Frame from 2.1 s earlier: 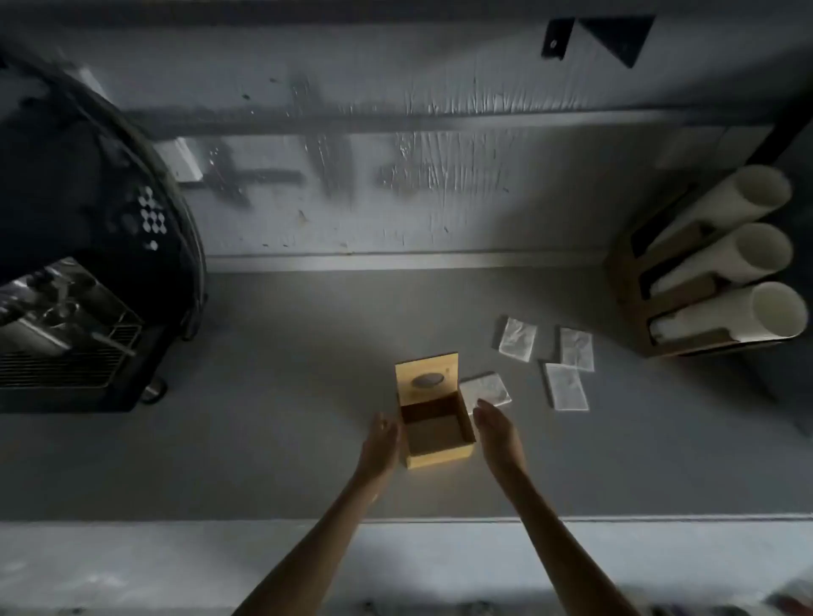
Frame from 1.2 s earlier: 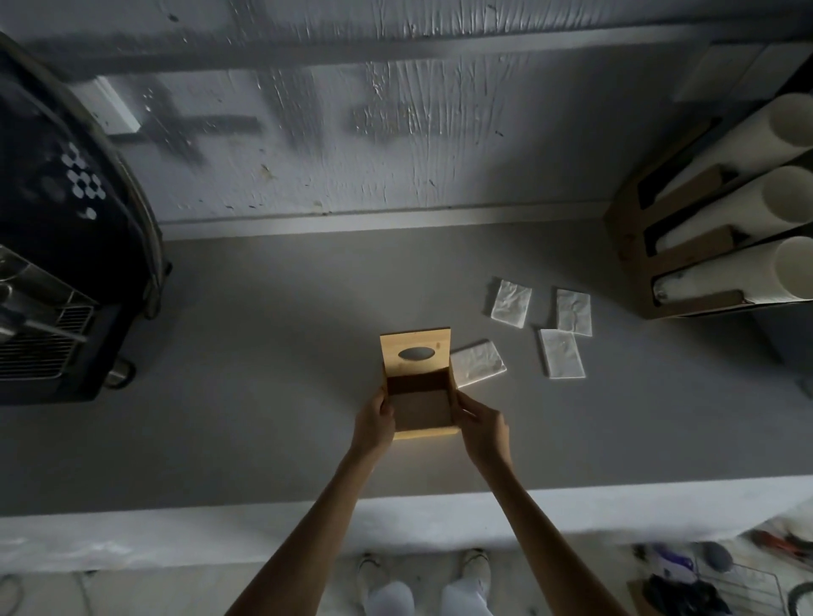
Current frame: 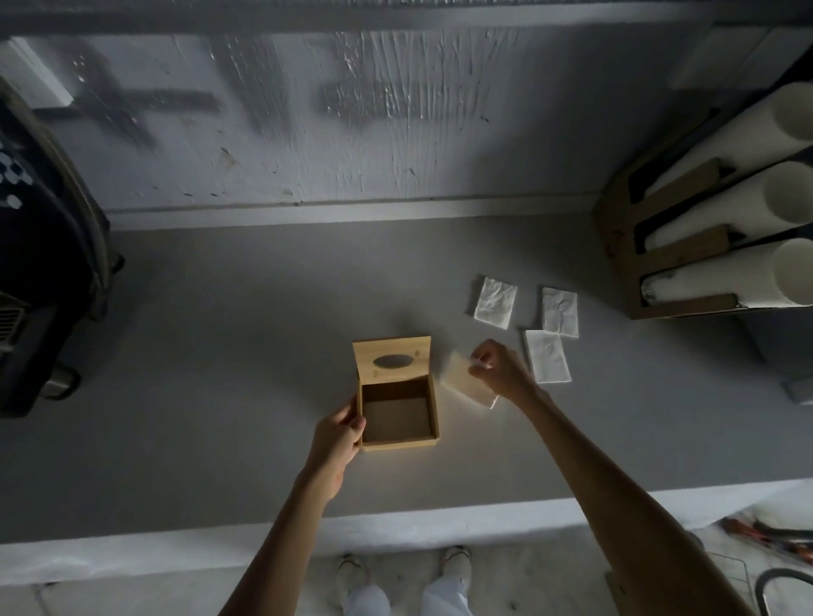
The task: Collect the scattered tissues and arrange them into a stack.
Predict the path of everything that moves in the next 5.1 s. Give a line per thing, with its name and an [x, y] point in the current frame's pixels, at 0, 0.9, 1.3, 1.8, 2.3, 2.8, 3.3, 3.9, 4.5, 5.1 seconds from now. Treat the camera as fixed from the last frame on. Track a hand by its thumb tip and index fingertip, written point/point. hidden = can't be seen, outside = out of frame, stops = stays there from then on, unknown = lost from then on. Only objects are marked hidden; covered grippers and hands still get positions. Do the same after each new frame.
folded white tissue: [470, 380] [533, 376] [531, 392] [547, 357] [543, 352] [548, 365] [562, 312] [561, 308] [543, 327] [496, 304]
right hand: [470, 368]/[475, 357] [541, 378]/[544, 367] [534, 389]/[558, 383] [562, 355]/[566, 356] [554, 349]/[563, 346] [550, 359]/[561, 355] [570, 307]/[575, 312] [574, 306]/[578, 301] [551, 325]/[554, 332] [507, 300]/[513, 302]

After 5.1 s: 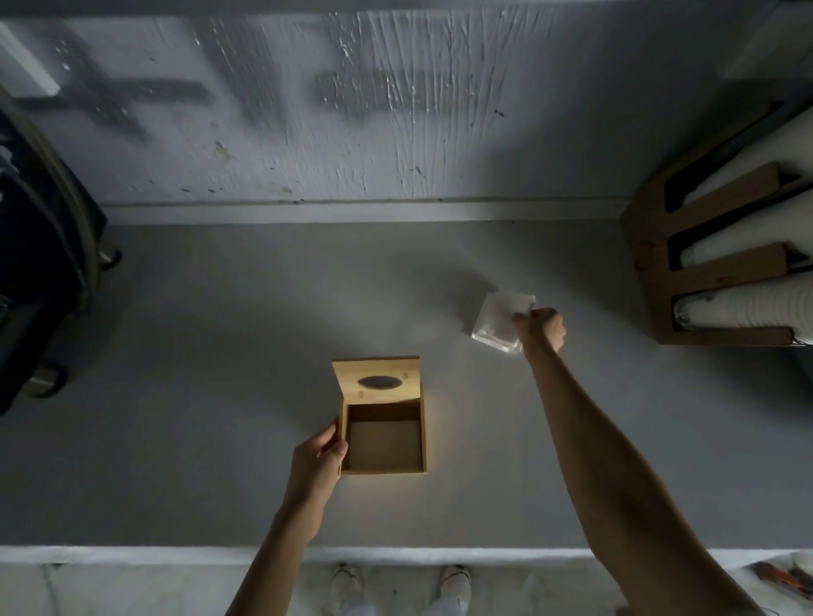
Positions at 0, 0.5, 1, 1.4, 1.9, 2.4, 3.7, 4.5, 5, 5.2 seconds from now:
folded white tissue: [504, 320] [493, 317] [494, 319] [496, 326] [479, 412] [484, 446] [524, 485] [524, 486] [517, 494] [523, 488]
left hand: [342, 448]/[335, 425] [344, 447]/[336, 426] [342, 447]/[337, 425] [342, 445]/[338, 422] [342, 443]/[343, 419] [383, 485]/[397, 418] [498, 495]/[513, 465] [488, 493]/[504, 466] [485, 508]/[494, 466] [484, 496]/[491, 465]
right hand: [517, 316]/[523, 318] [505, 312]/[508, 318] [501, 321]/[521, 321] [507, 332]/[516, 326] [521, 442]/[483, 395] [509, 464]/[495, 439] [542, 502]/[550, 456] [550, 503]/[546, 476] [548, 529]/[547, 467] [552, 510]/[551, 480]

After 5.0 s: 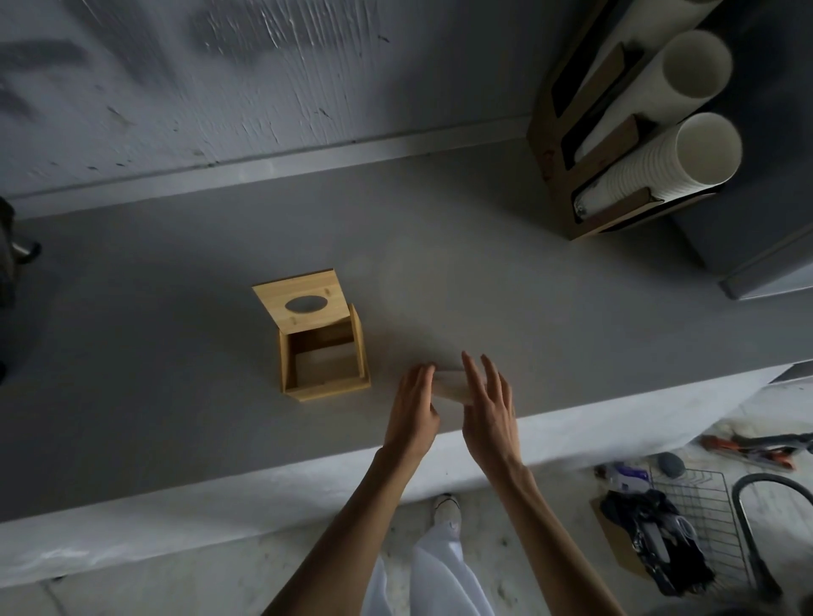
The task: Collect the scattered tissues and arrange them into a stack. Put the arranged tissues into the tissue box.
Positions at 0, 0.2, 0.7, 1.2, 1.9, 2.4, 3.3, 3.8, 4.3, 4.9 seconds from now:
folded white tissue: [450, 384] [454, 377] [453, 373] [453, 373] [319, 341] [323, 356] [327, 363] stops
left hand: [424, 401]/[428, 365] [422, 391]/[426, 365] [424, 376]/[426, 362] [420, 374]/[423, 367] [280, 349]/[283, 344] [295, 360]/[291, 346] [304, 351]/[300, 354] [303, 359]/[304, 356] [308, 360]/[311, 343] [299, 364]/[298, 349]
right hand: [480, 406]/[470, 353] [481, 389]/[476, 364] [486, 376]/[481, 364] [484, 380]/[483, 374] [347, 338]/[348, 329] [342, 344]/[343, 340] [319, 359]/[315, 344] [328, 361]/[331, 354] [337, 357]/[332, 350] [349, 349]/[352, 344]

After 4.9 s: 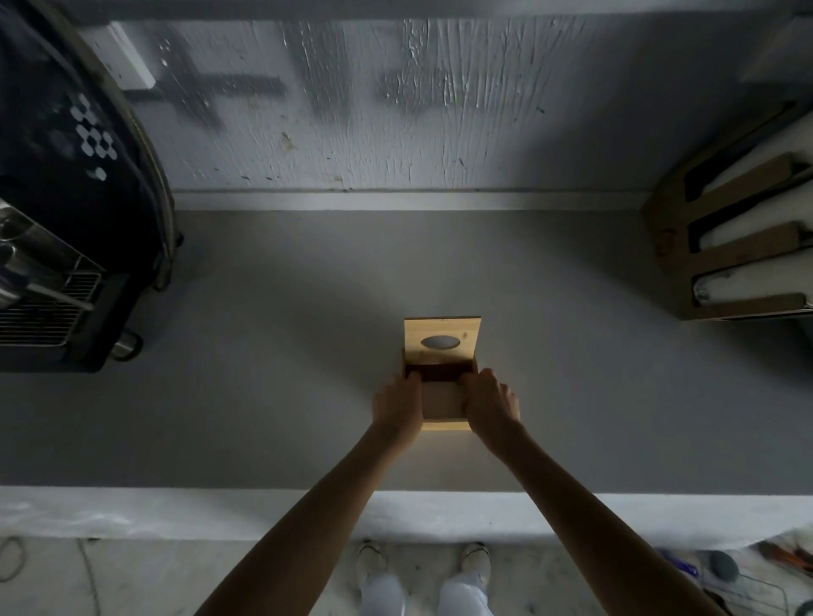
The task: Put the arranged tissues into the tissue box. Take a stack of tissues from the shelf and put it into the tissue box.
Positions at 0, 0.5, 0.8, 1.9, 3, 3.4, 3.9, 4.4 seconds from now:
left hand: [417, 396]/[415, 380] [411, 396]/[413, 375] [412, 392]/[413, 373] [418, 395]/[411, 387] [402, 404]/[413, 401] [408, 409]/[411, 403] [335, 334]/[324, 354] unknown
right hand: [467, 391]/[467, 385] [467, 398]/[470, 384] [466, 399]/[469, 385] [420, 406]/[427, 398] [473, 406]/[461, 405] [471, 408]/[460, 396] [409, 335]/[400, 330] unknown

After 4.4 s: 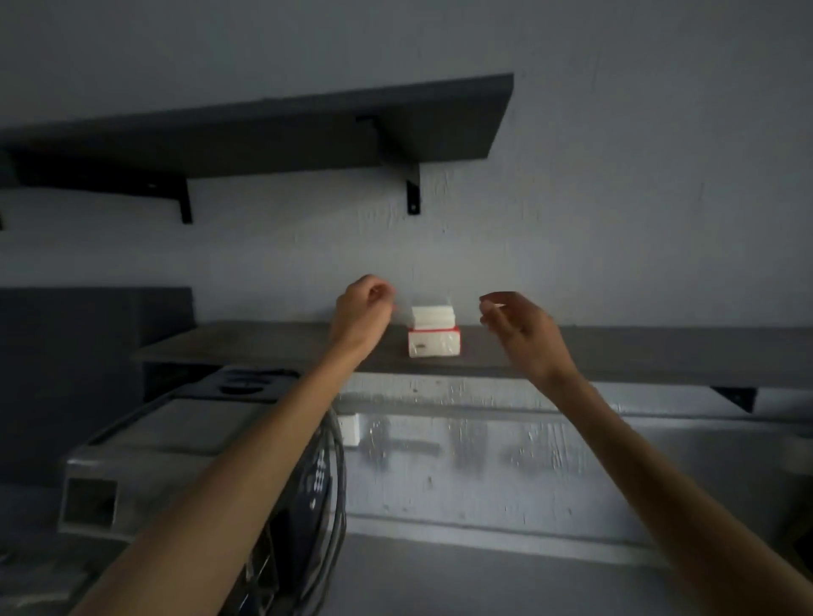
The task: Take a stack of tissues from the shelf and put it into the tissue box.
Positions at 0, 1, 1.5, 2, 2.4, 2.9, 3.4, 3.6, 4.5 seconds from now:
thick stack of white tissues: [433, 318] [428, 318] [421, 313] [438, 279] [606, 472] outside outside outside outside
left hand: [387, 292]/[396, 299] [420, 306]/[421, 315] [412, 311]/[414, 315] [431, 290]/[412, 277] [590, 509]/[574, 450] outside outside outside outside
right hand: [485, 301]/[481, 304] [441, 302]/[448, 321] [422, 306]/[432, 311] [450, 287]/[445, 282] [614, 515]/[608, 462] outside outside outside outside

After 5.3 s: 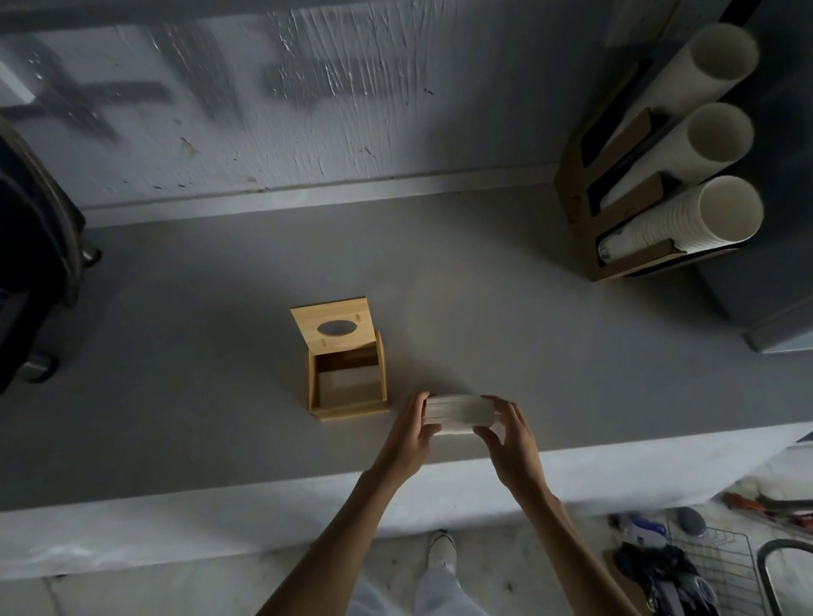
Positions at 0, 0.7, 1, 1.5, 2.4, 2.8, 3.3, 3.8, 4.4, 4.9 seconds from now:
thick stack of white tissues: [459, 413] [460, 417] [455, 407] [332, 362] [341, 377] [343, 378] stops
left hand: [440, 423]/[434, 394] [438, 425]/[433, 397] [429, 415]/[414, 388] [306, 352]/[306, 365] [307, 377]/[305, 376] [312, 375]/[308, 370] [323, 390]/[319, 365] [331, 393]/[327, 358] [312, 388]/[318, 370] [313, 386]/[320, 352]
right hand: [477, 427]/[484, 398] [481, 433]/[492, 406] [481, 421]/[488, 391] [357, 359]/[364, 355] [373, 364]/[384, 363] [377, 370]/[377, 351] [368, 394]/[370, 367] [366, 386]/[364, 349] [372, 382]/[371, 357] [375, 378]/[371, 351]

